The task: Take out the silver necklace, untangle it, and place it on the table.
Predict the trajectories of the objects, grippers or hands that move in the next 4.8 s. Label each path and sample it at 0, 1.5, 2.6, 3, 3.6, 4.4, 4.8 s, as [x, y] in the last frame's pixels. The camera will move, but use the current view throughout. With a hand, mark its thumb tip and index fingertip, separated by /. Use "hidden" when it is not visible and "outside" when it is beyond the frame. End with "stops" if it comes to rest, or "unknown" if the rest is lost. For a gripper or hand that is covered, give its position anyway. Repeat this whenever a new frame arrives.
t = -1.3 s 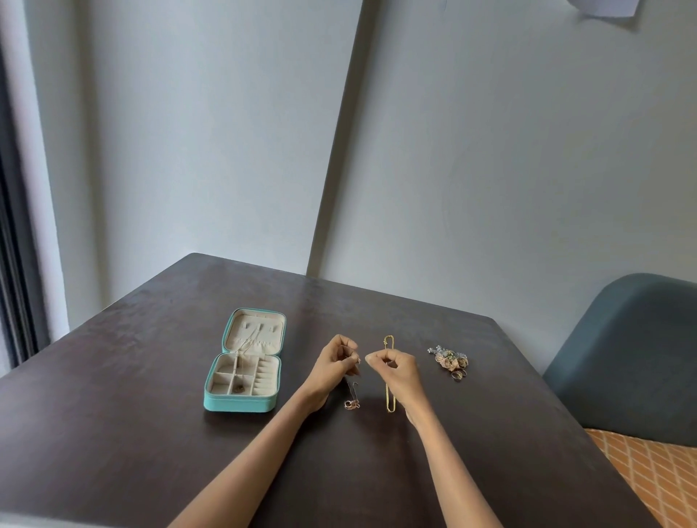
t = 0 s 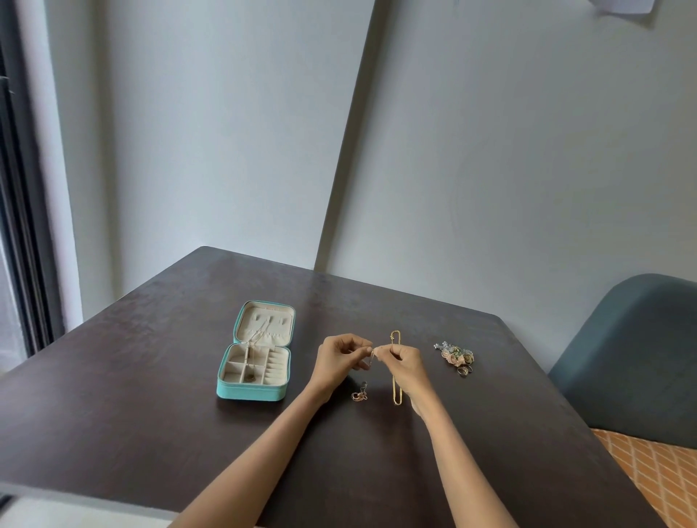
left hand: [372, 349]/[373, 352] [371, 352]/[374, 358] [370, 354]/[369, 349] [376, 363]/[369, 360] [369, 346]/[369, 352] [365, 349]/[366, 351] [366, 352]/[363, 360]

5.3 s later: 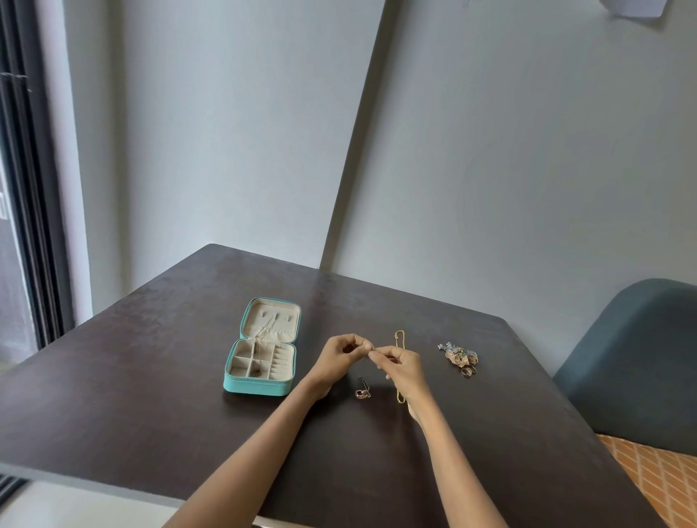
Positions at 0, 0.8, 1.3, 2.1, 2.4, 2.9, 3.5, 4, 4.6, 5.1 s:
right hand: [372, 352]/[369, 353] [387, 343]/[392, 354] [381, 347]/[384, 354] [370, 345]/[366, 348] [372, 349]/[370, 352] [370, 352]/[373, 360] [370, 349]/[367, 352] [368, 350]/[365, 353] [369, 352]/[366, 356] [375, 351]/[378, 361]

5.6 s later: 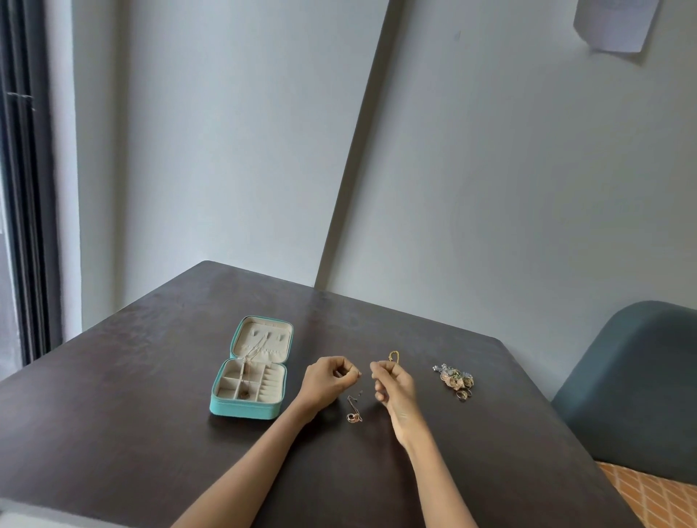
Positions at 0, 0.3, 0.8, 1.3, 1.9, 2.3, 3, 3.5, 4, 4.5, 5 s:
right hand: [370, 366]/[373, 370] [356, 369]/[354, 371] [363, 374]/[362, 376] [368, 377]/[365, 380] [367, 382]/[368, 383] [367, 388]/[370, 390] [365, 372]/[367, 377] [360, 375]/[365, 378] [361, 375]/[364, 379] [366, 378]/[366, 371] [354, 376]/[369, 360]

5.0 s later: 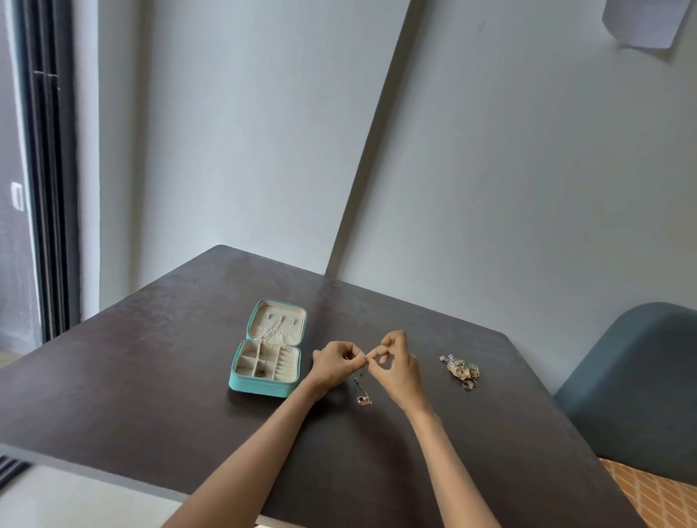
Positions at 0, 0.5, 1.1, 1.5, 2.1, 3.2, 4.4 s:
thin silver necklace with pendant: [360, 385] [361, 387] [360, 386] [361, 385] [361, 385] [369, 375] [379, 305]
left hand: [363, 354]/[360, 366] [363, 354]/[361, 364] [363, 351]/[366, 362] [364, 351]/[362, 363] [365, 354]/[365, 364] [374, 327]/[375, 337] [398, 251]/[402, 263]
right hand: [366, 362]/[381, 347] [372, 359]/[385, 352] [362, 359]/[366, 361] [372, 353]/[370, 357] [363, 361]/[369, 366] [381, 332]/[378, 340] [401, 263]/[398, 267]

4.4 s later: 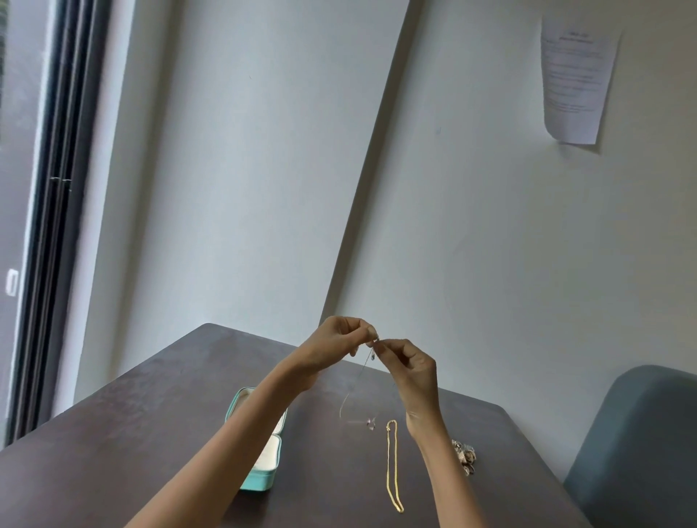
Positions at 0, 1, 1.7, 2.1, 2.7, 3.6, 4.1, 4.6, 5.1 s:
thin silver necklace with pendant: [355, 390] [367, 379] [364, 410] [358, 415] [352, 415] [365, 435] [361, 434] [352, 459] [347, 478]
left hand: [372, 333]/[375, 346] [350, 333]/[351, 340] [383, 381]/[377, 391] [361, 375]/[366, 382] [355, 384]/[358, 390] [356, 405]/[357, 406] [363, 414]/[354, 422] [359, 425]/[361, 431] [354, 444]/[357, 450]
right hand: [376, 344]/[373, 349] [379, 353]/[379, 361] [389, 373]/[390, 380] [376, 385]/[388, 402] [372, 384]/[368, 403] [373, 394]/[373, 405] [364, 407]/[360, 416] [364, 433]/[361, 441] [360, 447]/[357, 452]

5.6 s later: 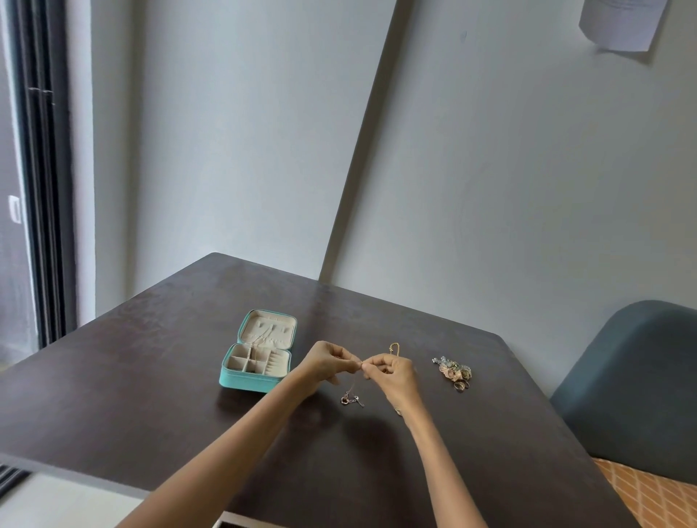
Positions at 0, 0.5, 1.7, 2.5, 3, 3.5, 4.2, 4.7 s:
left hand: [359, 369]/[359, 369] [371, 359]/[364, 359] [366, 352]/[371, 356] [367, 356]/[365, 361] [368, 357]/[361, 370] [371, 354]/[366, 368] [366, 359]/[362, 367] [362, 356]/[350, 367]
right hand: [363, 366]/[359, 369] [374, 359]/[368, 367] [372, 353]/[369, 361] [368, 358]/[366, 355] [368, 358]/[370, 362] [372, 356]/[371, 361] [364, 364]/[363, 366] [367, 361]/[369, 368]

